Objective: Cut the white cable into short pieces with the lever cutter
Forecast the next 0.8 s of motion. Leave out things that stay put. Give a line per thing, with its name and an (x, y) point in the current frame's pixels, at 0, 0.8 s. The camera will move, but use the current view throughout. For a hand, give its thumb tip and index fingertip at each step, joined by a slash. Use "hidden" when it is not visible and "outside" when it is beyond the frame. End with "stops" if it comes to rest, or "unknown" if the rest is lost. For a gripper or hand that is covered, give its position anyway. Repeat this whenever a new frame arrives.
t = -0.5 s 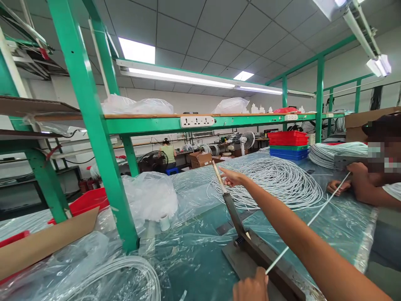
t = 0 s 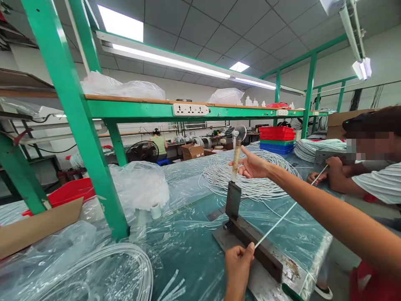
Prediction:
cutter lever with blade and handle: (235, 174) (303, 236)
white cable: (268, 233) (258, 238)
right hand: (241, 148)/(231, 167) (304, 234)/(290, 227)

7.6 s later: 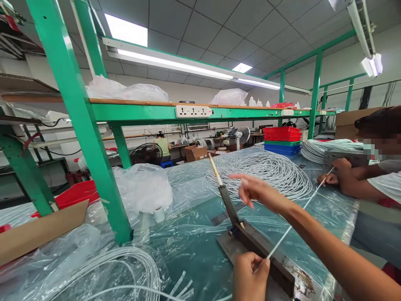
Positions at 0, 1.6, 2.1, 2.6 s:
white cable: (278, 244) (265, 255) (264, 256) outside
left hand: (270, 258)/(269, 271) (261, 257)/(257, 271) (259, 258)/(257, 269) (237, 230)/(241, 244)

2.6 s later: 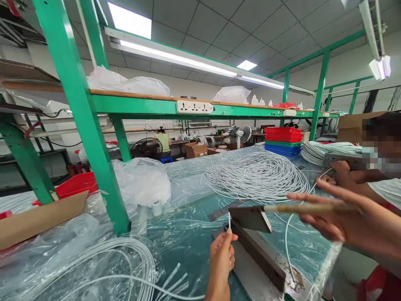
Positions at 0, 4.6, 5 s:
left hand: (231, 226)/(235, 239) (256, 262)/(254, 248) (253, 254)/(254, 261)

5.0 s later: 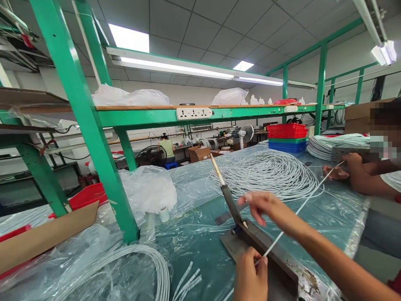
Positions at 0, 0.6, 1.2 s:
cutter lever with blade and handle: (223, 184) (225, 182) (295, 214)
left hand: (263, 258)/(264, 265) (262, 253)/(266, 272) (262, 248)/(257, 264)

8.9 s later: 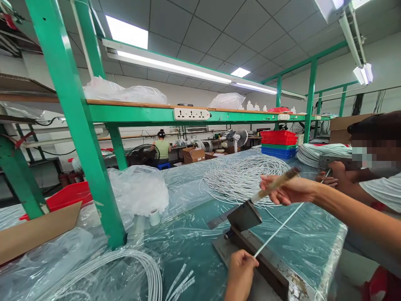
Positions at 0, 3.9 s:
cutter lever with blade and handle: (260, 196) (218, 188)
right hand: (262, 177)/(264, 191) (341, 179)/(351, 187)

